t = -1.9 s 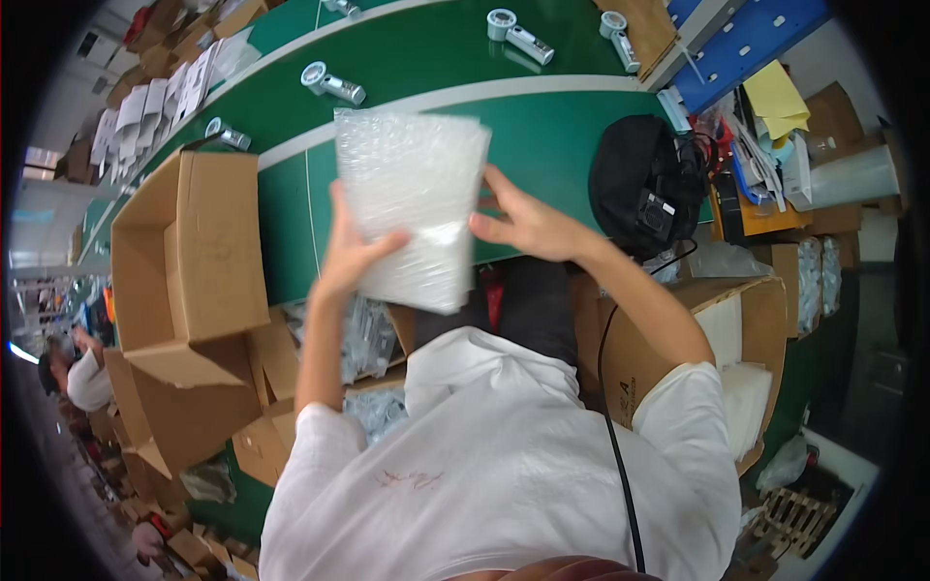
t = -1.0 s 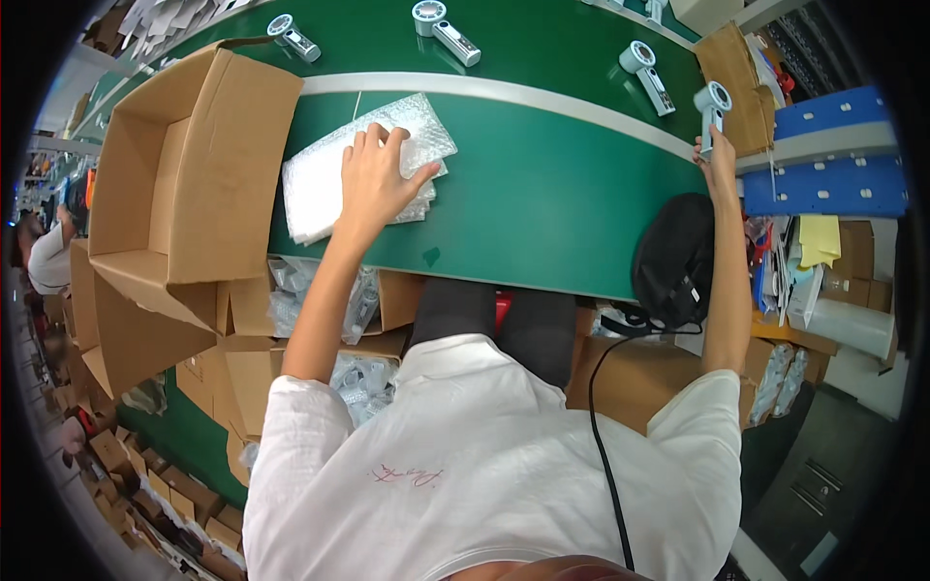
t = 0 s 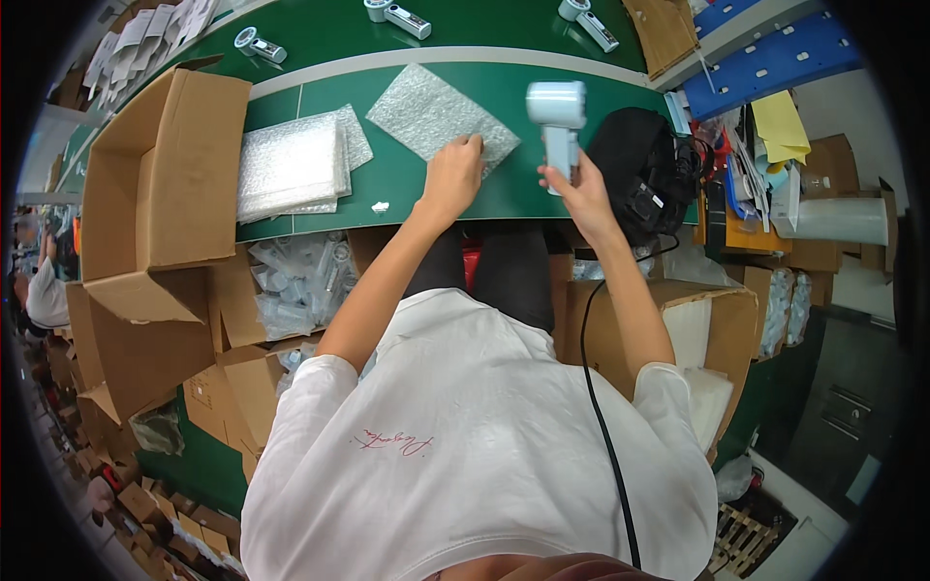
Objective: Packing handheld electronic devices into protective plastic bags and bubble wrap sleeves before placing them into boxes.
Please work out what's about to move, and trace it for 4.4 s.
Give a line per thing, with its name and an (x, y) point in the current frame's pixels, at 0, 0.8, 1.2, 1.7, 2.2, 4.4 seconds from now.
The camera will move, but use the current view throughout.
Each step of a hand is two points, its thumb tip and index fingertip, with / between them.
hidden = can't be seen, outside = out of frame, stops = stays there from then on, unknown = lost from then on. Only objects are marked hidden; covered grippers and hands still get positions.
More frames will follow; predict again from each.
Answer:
light blue handheld fan: (558, 131) (520, 156) (561, 128) (609, 82) (617, 120) (616, 108)
light blue handheld fan: (587, 22) (587, 22) (587, 22) (587, 22) (587, 22) (582, 159)
bubble wrap bag: (439, 121) (466, 103) (515, 124) (606, 82) (612, 124) (615, 111)
bubble wrap bag: hidden hidden hidden (286, 160) (312, 150) (525, 104)
left hand: (476, 156)/(473, 154) (509, 142)/(508, 137) (565, 139)/(565, 139) (343, 146)/(318, 140) (323, 174)/(313, 158) (549, 163)/(543, 157)
right hand: (550, 170)/(550, 144) (524, 170)/(525, 137) (592, 148)/(566, 146) (635, 76)/(634, 66) (641, 164)/(637, 154) (597, 184)/(599, 158)

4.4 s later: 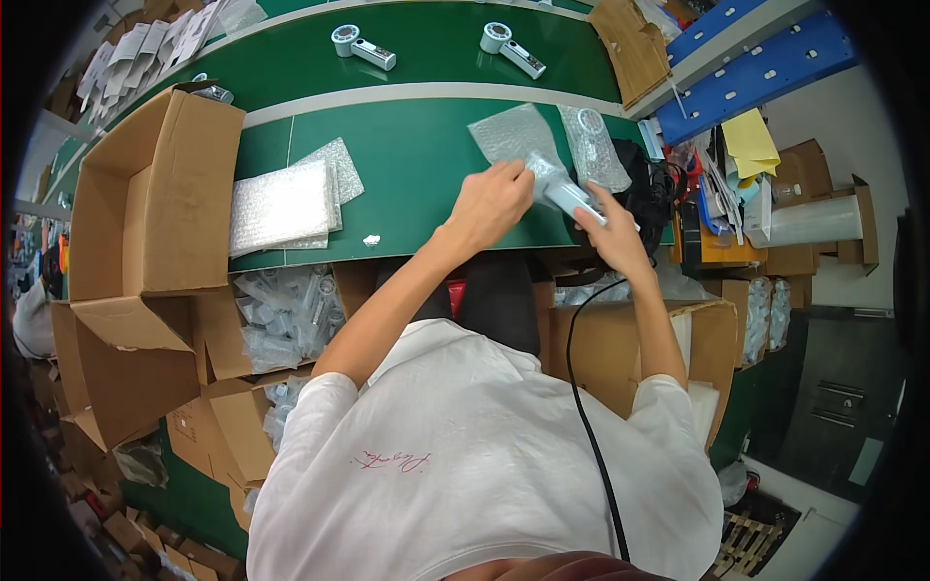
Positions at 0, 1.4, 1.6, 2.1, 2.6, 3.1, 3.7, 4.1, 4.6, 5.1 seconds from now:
light blue handheld fan: (564, 190) (561, 161) (550, 152) stops
light blue handheld fan: (511, 49) (511, 49) (511, 49) (559, 48) (568, 148) (494, 193) (485, 216) (524, 196) (494, 200) (525, 141)
bubble wrap bag: (516, 142) (555, 164) (545, 155) (552, 160) stops
bubble wrap bag: hidden (281, 200) (274, 211) (281, 208) (414, 189) (400, 190) (405, 181) (479, 158) (492, 205) (525, 141)
left hand: (532, 195)/(525, 189) (306, 208)/(303, 206) (298, 218)/(296, 214) (302, 212)/(296, 222) (460, 208)/(450, 211) (448, 198)/(445, 206) (466, 182)/(459, 192) (502, 200)/(492, 209) (498, 156)/(483, 177) (322, 200)/(309, 206)
right hand: (576, 213)/(577, 188) (595, 192)/(590, 187) (595, 181)/(585, 172) (577, 82)/(585, 67) (604, 165)/(617, 153) (506, 233)/(512, 209) (506, 241)/(509, 217) (535, 209)/(530, 201) (521, 198)/(533, 179) (545, 158)/(551, 151)

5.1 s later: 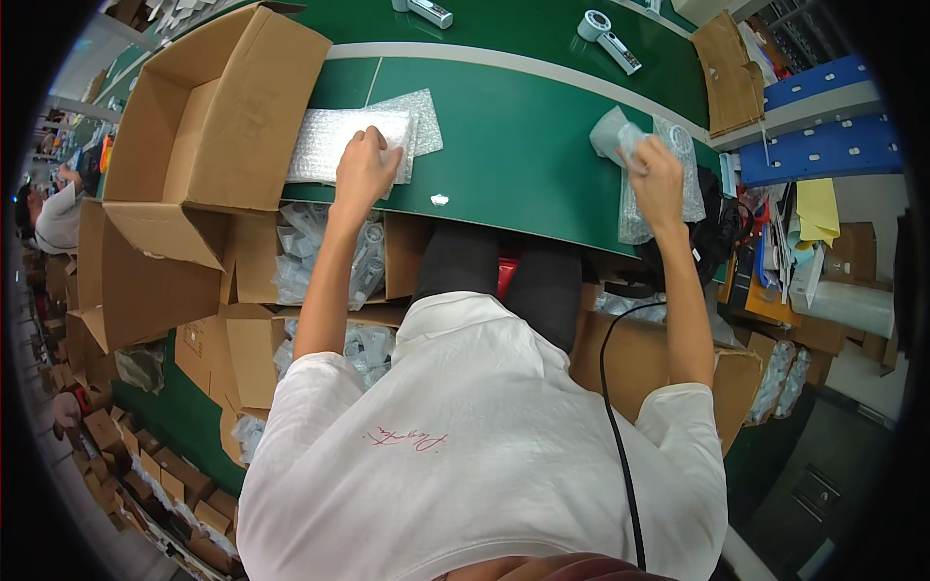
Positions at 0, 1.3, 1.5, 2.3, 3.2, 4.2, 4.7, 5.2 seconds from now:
light blue handheld fan: (620, 141) (609, 167) stops
light blue handheld fan: (609, 41) (633, 39) (683, 56) (570, 201) (597, 221) (603, 202) (611, 186) (596, 133)
bubble wrap bag: (619, 141) (602, 186) stops
bubble wrap bag: (350, 144) (355, 137) (381, 126) (464, 171) (542, 153) (578, 114) (582, 141) (580, 156)
left hand: (395, 148)/(379, 151) (381, 163)/(371, 167) (423, 158)/(411, 161) (507, 182)/(500, 187) (581, 193)/(576, 193) (540, 188)/(536, 159) (539, 204)/(531, 210) (565, 122)/(554, 149)
right hand: (629, 162)/(637, 158) (640, 79)/(647, 80) (665, 129)/(672, 110) (572, 224)/(582, 195) (595, 235)/(607, 195) (610, 221)/(630, 180) (606, 211)/(583, 191) (608, 163)/(610, 157)

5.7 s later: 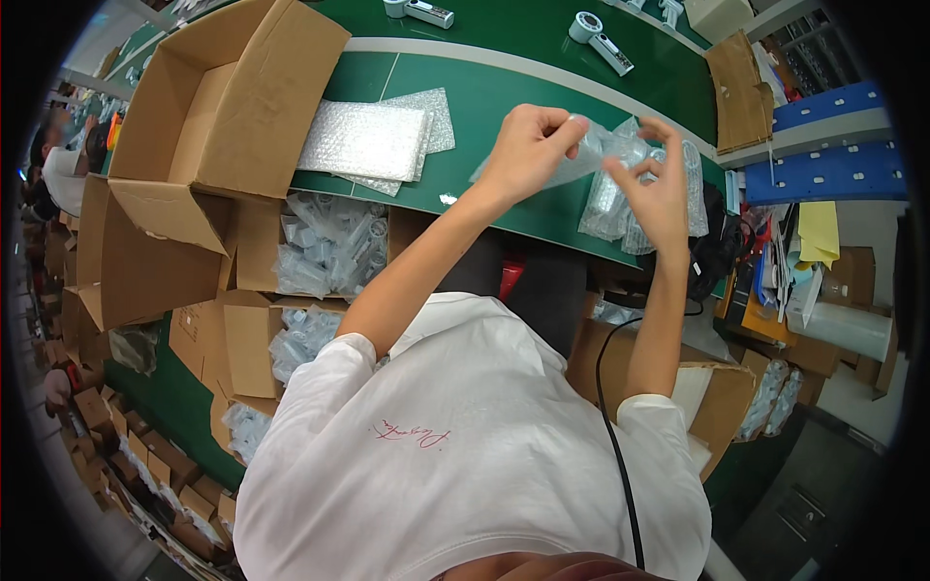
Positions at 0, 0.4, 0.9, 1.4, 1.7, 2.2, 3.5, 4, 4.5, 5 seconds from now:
light blue handheld fan: (575, 154) (575, 133) (598, 127) (589, 136) stops
light blue handheld fan: (600, 42) (600, 42) (600, 42) (633, 50) (645, 48) (692, 213) (552, 213) (615, 196) (584, 246) (674, 134)
bubble wrap bag: (559, 158) (573, 130) (590, 130) (581, 138) stops
bubble wrap bag: hidden hidden (362, 139) (364, 149) (364, 145) (366, 130) (472, 152) (580, 160) (574, 248) (673, 130)
left hand: (579, 125)/(565, 158) (497, 137)/(469, 147) (392, 150)/(383, 157) (393, 158)/(384, 167) (394, 157)/(386, 164) (415, 139)/(401, 145) (536, 178)/(527, 186) (596, 245)/(589, 250) (587, 175)/(573, 188) (410, 142)/(394, 148)
right hand: (621, 146)/(624, 149) (605, 112)/(606, 106) (594, 169)/(592, 160) (635, 81)/(647, 67) (630, 76)/(634, 80) (642, 213)/(660, 179) (551, 231)/(563, 200) (615, 219)/(606, 204) (612, 219)/(629, 219) (677, 148)/(691, 143)

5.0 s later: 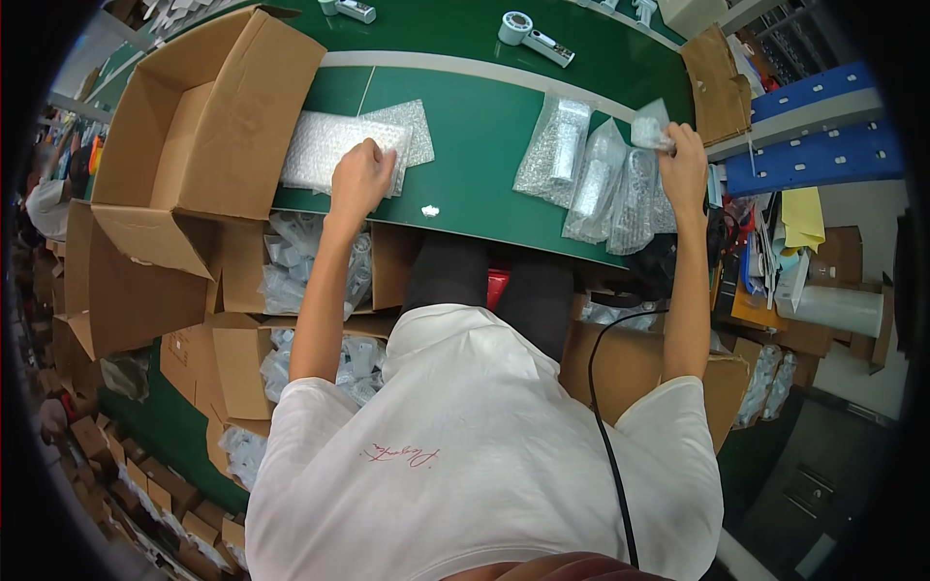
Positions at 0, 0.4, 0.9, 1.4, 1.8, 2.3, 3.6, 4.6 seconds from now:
light blue handheld fan: (652, 132) (633, 142) (640, 150) (647, 158) stops
light blue handheld fan: (535, 38) (535, 38) (555, 45) (597, 171) (547, 237) (515, 204) (549, 211) (596, 114)
bubble wrap bag: (651, 128) (631, 138) (646, 153) stops
bubble wrap bag: (344, 151) (344, 158) (351, 158) (376, 152) (435, 193) (422, 195) (541, 228) (598, 117)
left hand: (389, 157)/(373, 164) (381, 174)/(374, 177) (378, 170)/(372, 179) (417, 162)/(409, 171) (488, 211)/(479, 214) (470, 187)/(468, 197) (545, 178)/(532, 196) (398, 180)/(385, 181)
right hand: (656, 146)/(669, 139) (651, 170)/(652, 150) (565, 75)/(571, 59) (589, 202)/(606, 169) (576, 240)/(573, 203) (522, 241)/(524, 208) (573, 215)/(580, 204) (596, 110)/(594, 104)

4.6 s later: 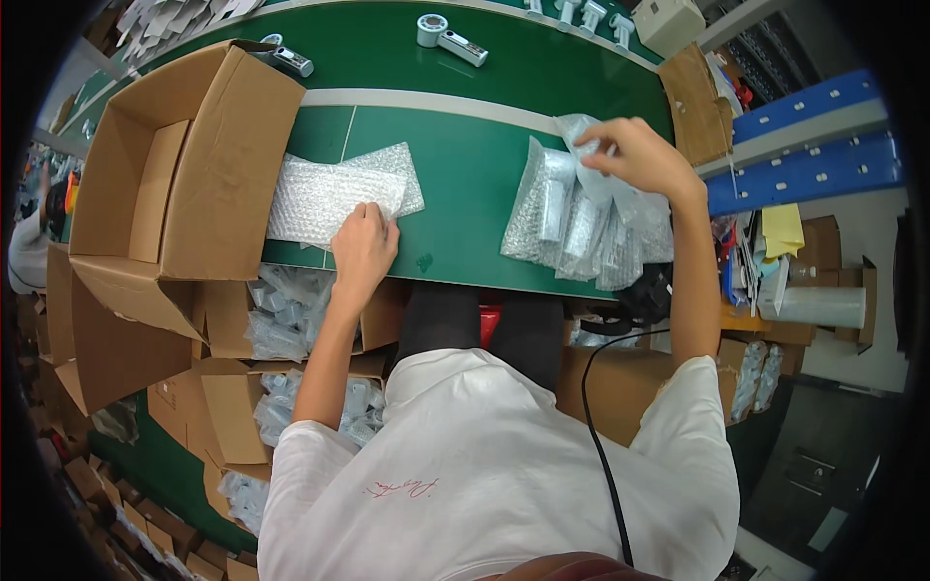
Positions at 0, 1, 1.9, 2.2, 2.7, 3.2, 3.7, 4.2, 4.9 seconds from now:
light blue handheld fan: (452, 39) (574, 195) (590, 304) (563, 287) (517, 261) (518, 265) (535, 241) (522, 222) (551, 147)
bubble wrap bag: (339, 202) (346, 201) (439, 153) (453, 187) (451, 182) (468, 193) (490, 187) (504, 233) (550, 137)
left hand: (389, 225)/(376, 227) (369, 223)/(373, 227) (453, 222)/(461, 201) (481, 251)/(479, 247) (483, 236)/(477, 242) (528, 251)/(517, 253) (548, 287)/(542, 295) (540, 198)/(531, 212) (385, 231)/(378, 226)
right hand: (591, 151)/(588, 143) (545, 230)/(551, 197) (596, 314)/(606, 284) (587, 304)/(597, 276) (531, 297)/(542, 267) (534, 289)/(548, 252) (568, 275)/(559, 259) (545, 249)/(565, 235) (569, 145)/(566, 138)

